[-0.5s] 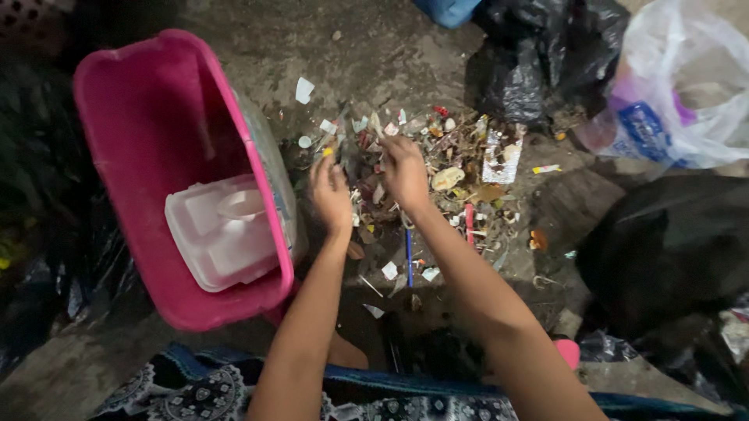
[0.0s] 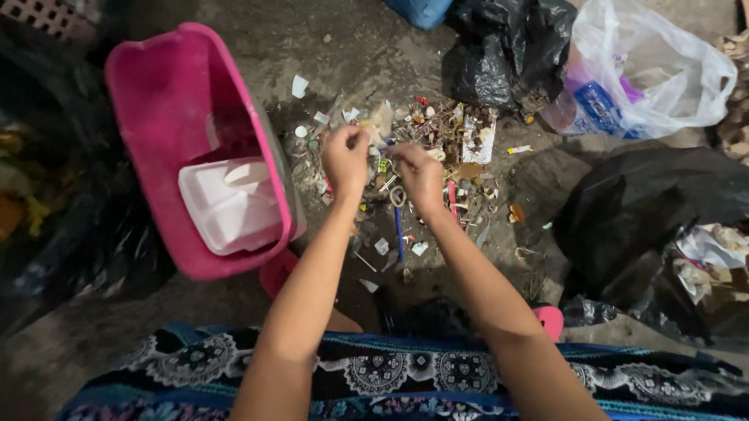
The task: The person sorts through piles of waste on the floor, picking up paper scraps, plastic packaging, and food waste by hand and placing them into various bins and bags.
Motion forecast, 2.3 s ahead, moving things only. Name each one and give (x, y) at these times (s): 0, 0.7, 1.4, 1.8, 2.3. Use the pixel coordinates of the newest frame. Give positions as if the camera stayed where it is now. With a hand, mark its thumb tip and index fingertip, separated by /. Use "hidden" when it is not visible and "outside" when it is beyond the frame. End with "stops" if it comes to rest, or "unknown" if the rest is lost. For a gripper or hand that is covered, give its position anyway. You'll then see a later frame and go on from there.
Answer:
crumpled translucent beige wrapper: (374, 123) (110, 79) hidden hidden hidden
blue pen-like plastic stick: (399, 233) (399, 233) (399, 233) (391, 227) (614, 142)
left hand: (368, 130)/(360, 131) (33, 72)/(22, 80) (309, 179)/(322, 166) (362, 240)/(360, 226) (373, 254)/(375, 250)
right hand: (402, 162)/(392, 151) (380, 179)/(380, 174) (403, 206)/(406, 205) (392, 243)/(401, 234) (627, 129)/(621, 131)

